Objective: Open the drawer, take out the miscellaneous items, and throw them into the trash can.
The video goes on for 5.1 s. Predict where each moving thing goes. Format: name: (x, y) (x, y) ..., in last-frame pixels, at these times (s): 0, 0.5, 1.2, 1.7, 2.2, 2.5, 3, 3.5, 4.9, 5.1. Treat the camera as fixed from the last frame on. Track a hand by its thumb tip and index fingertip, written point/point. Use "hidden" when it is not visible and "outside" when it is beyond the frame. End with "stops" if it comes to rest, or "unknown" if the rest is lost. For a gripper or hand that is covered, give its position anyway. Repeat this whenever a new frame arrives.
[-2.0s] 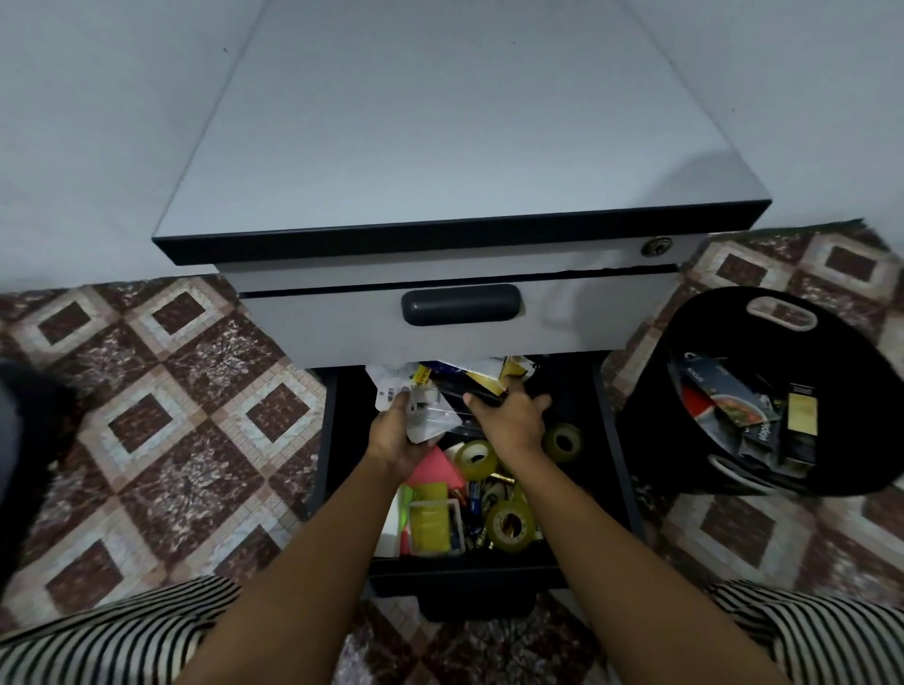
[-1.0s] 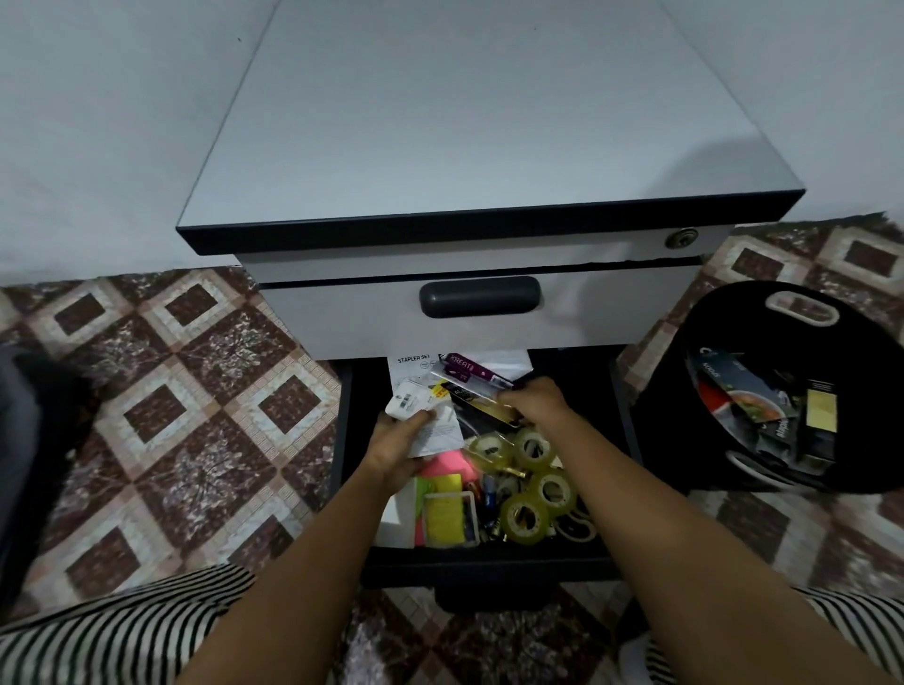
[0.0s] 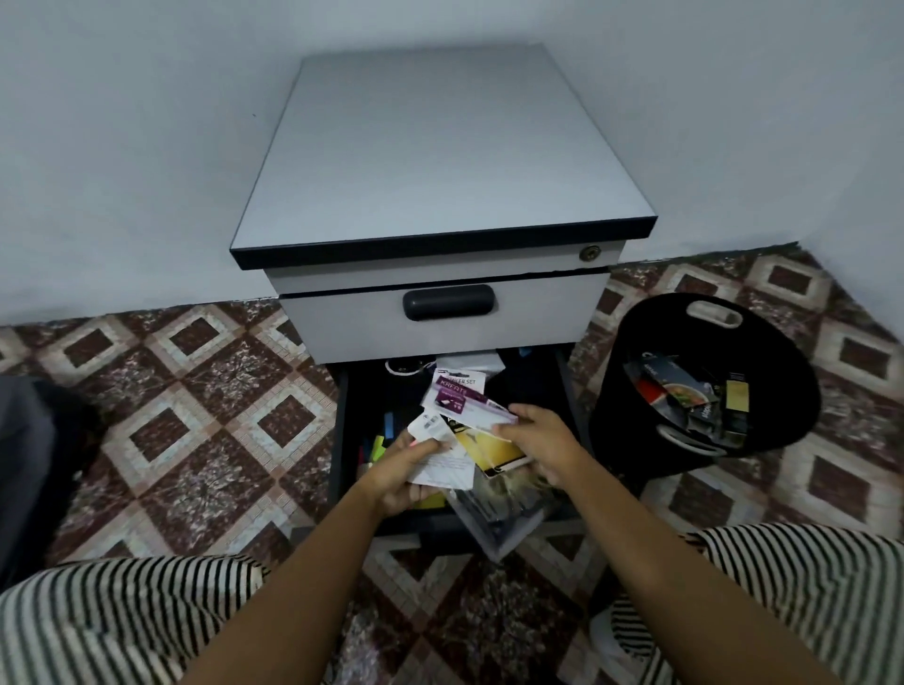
bunch of empty card and plastic packaging: (472, 438) (553, 428) (683, 401) (675, 374) stops
white and purple plastic wrapper: (469, 363) (469, 363) (469, 363) (469, 363) (469, 363) (469, 363) (469, 363) (469, 363) (451, 389) (452, 388)
clear blister shell with white rim: (410, 366) (410, 366) (410, 366) (410, 366) (410, 366) (410, 366) (410, 366) (410, 366) (395, 382) (394, 378)
left hand: (448, 449)/(443, 432) (499, 406)/(519, 420) (643, 376)/(646, 382) (663, 346)/(642, 357) (595, 360)/(599, 365) (503, 402)/(506, 392) (435, 399)/(425, 366) (441, 396)/(442, 369) (427, 409)/(426, 404) (413, 395)/(387, 383)
right hand: (490, 430)/(507, 410) (597, 426)/(613, 404) (752, 405)/(764, 404) (754, 387)/(741, 385) (680, 368)/(683, 357) (546, 399)/(544, 377) (485, 389)/(493, 356) (481, 376)/(492, 351) (492, 393)/(494, 393) (495, 376)/(509, 361)

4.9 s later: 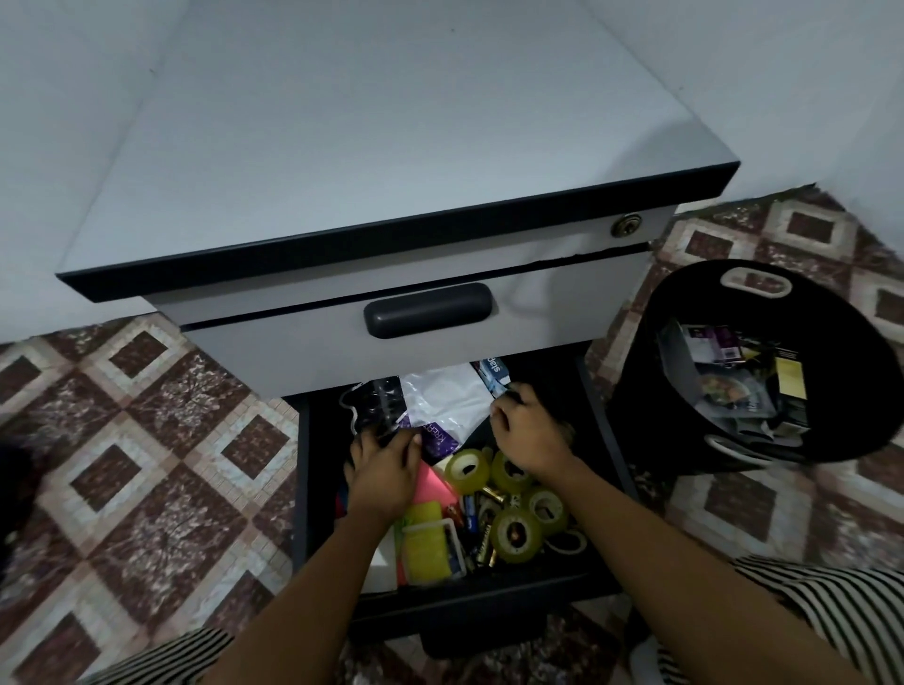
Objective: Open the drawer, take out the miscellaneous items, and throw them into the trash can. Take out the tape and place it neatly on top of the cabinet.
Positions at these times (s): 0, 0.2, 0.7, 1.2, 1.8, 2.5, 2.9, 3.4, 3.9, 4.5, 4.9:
white and purple plastic wrapper: (444, 407) (444, 406) (426, 412) (423, 413) (546, 494) (811, 409) (806, 324) stops
clear blister shell with white rim: (373, 405) (371, 400) (362, 403) (363, 404) (439, 471) (702, 398) (716, 363) stops
small blue box: (493, 376) (493, 374) (472, 373) (476, 372) (589, 402) (845, 391) (807, 373) (800, 385) stops
left hand: (415, 437)/(414, 427) (397, 420)/(363, 407) (390, 406)/(372, 422) (389, 418)/(376, 413) (412, 465)/(417, 461) (675, 394)/(686, 395) (697, 349)/(687, 360) (679, 364)/(671, 370) (530, 419)/(544, 408) (466, 498)/(456, 471) (470, 487)/(461, 461)
right hand: (495, 408)/(496, 406) (497, 387)/(512, 365) (463, 377)/(476, 383) (460, 387)/(463, 382) (595, 450)/(600, 429) (827, 425)/(843, 427) (817, 380)/(839, 392) (774, 387)/(761, 388) (599, 421)/(590, 401) (537, 455)/(542, 444) (516, 455)/(535, 453)

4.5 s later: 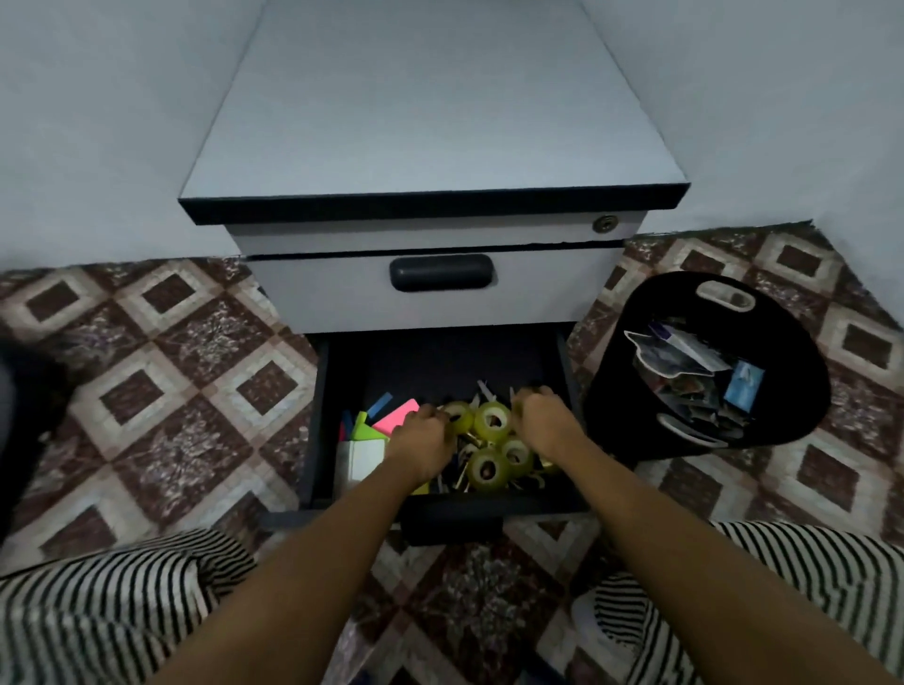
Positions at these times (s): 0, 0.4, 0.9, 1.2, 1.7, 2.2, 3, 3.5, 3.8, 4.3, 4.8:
yellowish tape roll: (456, 417) (455, 419) (455, 419) (452, 408) (409, 348) (304, 128) (289, 121) (281, 97) stops
yellowish tape roll: (493, 421) (492, 421) (497, 420) (492, 413) (474, 366) (386, 151) (353, 114) (338, 97) stops
left hand: (449, 438)/(443, 419) (453, 432)/(448, 413) (456, 432)/(449, 412) (455, 427)/(451, 406) (418, 369)/(408, 328) (327, 152)/(302, 94) (298, 135)/(259, 88) (281, 102)/(254, 68) (285, 107)/(251, 60) (406, 255)/(409, 222) (479, 444)/(477, 406)
right hand: (513, 413)/(519, 407) (496, 413)/(512, 415) (510, 408)/(511, 396) (511, 401)/(508, 395) (490, 348)/(490, 352) (412, 132)/(415, 142) (319, 121)/(356, 80) (332, 103)/(349, 47) (331, 106)/(350, 44) (413, 226)/(412, 168) (508, 449)/(505, 415)

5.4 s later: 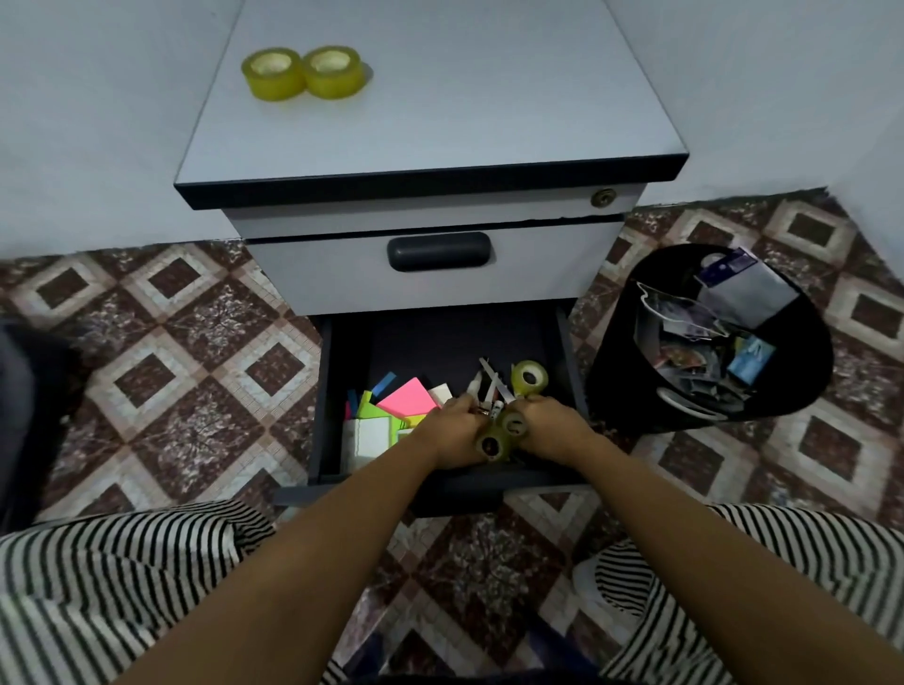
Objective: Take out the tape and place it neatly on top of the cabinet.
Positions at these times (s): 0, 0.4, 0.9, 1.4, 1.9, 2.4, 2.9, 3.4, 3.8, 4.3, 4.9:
yellowish tape roll: (492, 445) (492, 435) (416, 301) (258, 119) (268, 120) (260, 106) stops
yellowish tape roll: (514, 424) (515, 411) (472, 325) (358, 117) (349, 113) (320, 99) stops
yellowish tape roll: (530, 377) (530, 377) (530, 377) (530, 377) (530, 377) (530, 377) (530, 377) (530, 377) (528, 375) (526, 380) (477, 385)
yellowish tape roll: (545, 435) (545, 435) (545, 435) (545, 435) (545, 435) (545, 435) (545, 435) (545, 435) (535, 426) (523, 415) (510, 404)
left hand: (494, 447)/(488, 424) (485, 425)/(487, 415) (415, 283)/(408, 275) (248, 83)/(235, 99) (283, 131)/(243, 100) (263, 117)/(232, 63) (318, 140)/(301, 103) (497, 354)/(495, 337) (518, 375)/(519, 361) (525, 387)/(524, 372) (482, 398)/(472, 378)
right hand: (510, 435)/(514, 417) (511, 425)/(513, 425) (458, 344)/(462, 294) (334, 134)/(359, 76) (333, 123)/(348, 62) (314, 113)/(320, 50) (351, 145)/(357, 70) (533, 380)/(539, 368) (548, 421)/(544, 424) (542, 422)/(538, 417) (526, 409)/(523, 400)

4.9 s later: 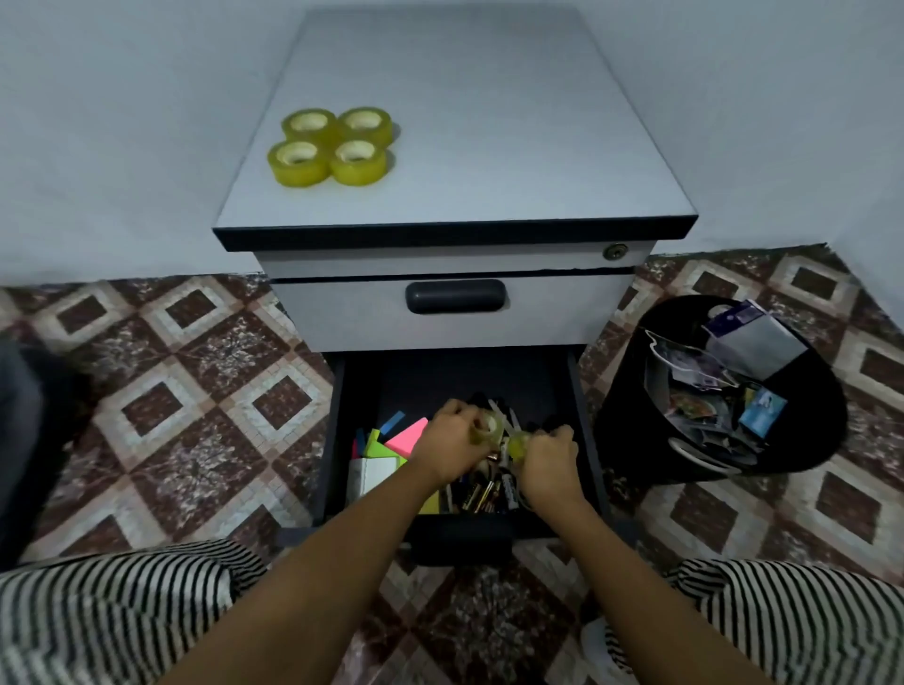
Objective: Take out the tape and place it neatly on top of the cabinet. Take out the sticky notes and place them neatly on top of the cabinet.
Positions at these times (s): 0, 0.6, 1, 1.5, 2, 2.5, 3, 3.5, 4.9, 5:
yellowish tape roll: (486, 427) (383, 307) (294, 171) (288, 193) stops
yellowish tape roll: (518, 448) (439, 309) (367, 157) (354, 190) stops
small clear rectangular plastic cover: (422, 491) (422, 491) (422, 491) (422, 491) (422, 491) (422, 491) (422, 491) (442, 471) (728, 401) (728, 401)
left hand: (491, 441)/(481, 420) (391, 327)/(379, 305) (309, 181)/(281, 146) (299, 198)/(273, 170) (304, 208)/(274, 164) (411, 410)/(411, 388) (385, 454)/(397, 431) (420, 452)/(423, 453) (595, 407)/(598, 385) (562, 412)/(567, 391)
right hand: (535, 454)/(532, 444) (424, 332)/(443, 294) (346, 177)/(373, 120) (347, 207)/(353, 142) (358, 210)/(362, 147) (434, 392)/(437, 356) (432, 463)/(435, 445) (453, 455)/(450, 456) (645, 402)/(659, 380) (607, 407)/(617, 379)

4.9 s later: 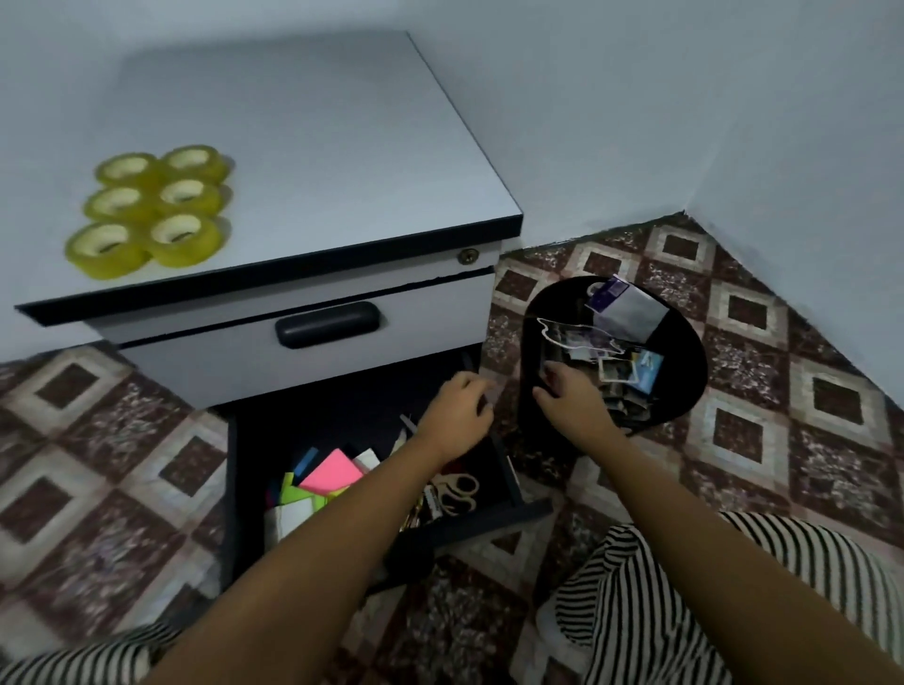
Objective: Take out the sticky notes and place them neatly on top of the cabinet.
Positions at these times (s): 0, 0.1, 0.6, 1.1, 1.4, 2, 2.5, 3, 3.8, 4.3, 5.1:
white sticky note pad: (276, 545) (276, 545) (276, 545) (281, 542) (275, 543) (287, 517) (325, 436) (307, 188) (343, 186) (333, 186) (349, 186)
yellow sticky note pad: (328, 526) (328, 526) (328, 526) (331, 523) (331, 521) (350, 499) (415, 399) (460, 189) (447, 188) (444, 175) (447, 176)
left hand: (491, 403)/(493, 381) (462, 414)/(466, 393) (328, 487)/(340, 462) (294, 519)/(309, 491) (302, 502)/(304, 488) (311, 469)/(317, 467) (340, 371)/(338, 374) (306, 208)/(313, 205) (344, 206)/(342, 186) (367, 215)/(349, 201) (381, 224)/(363, 207)
right hand: (534, 388)/(546, 364) (500, 400)/(507, 372) (396, 487)/(390, 459) (343, 511)/(350, 489) (349, 503)/(345, 486) (361, 470)/(361, 466) (424, 363)/(421, 367) (503, 174)/(500, 165) (487, 189)/(507, 181) (458, 212)/(459, 194) (464, 224)/(443, 203)

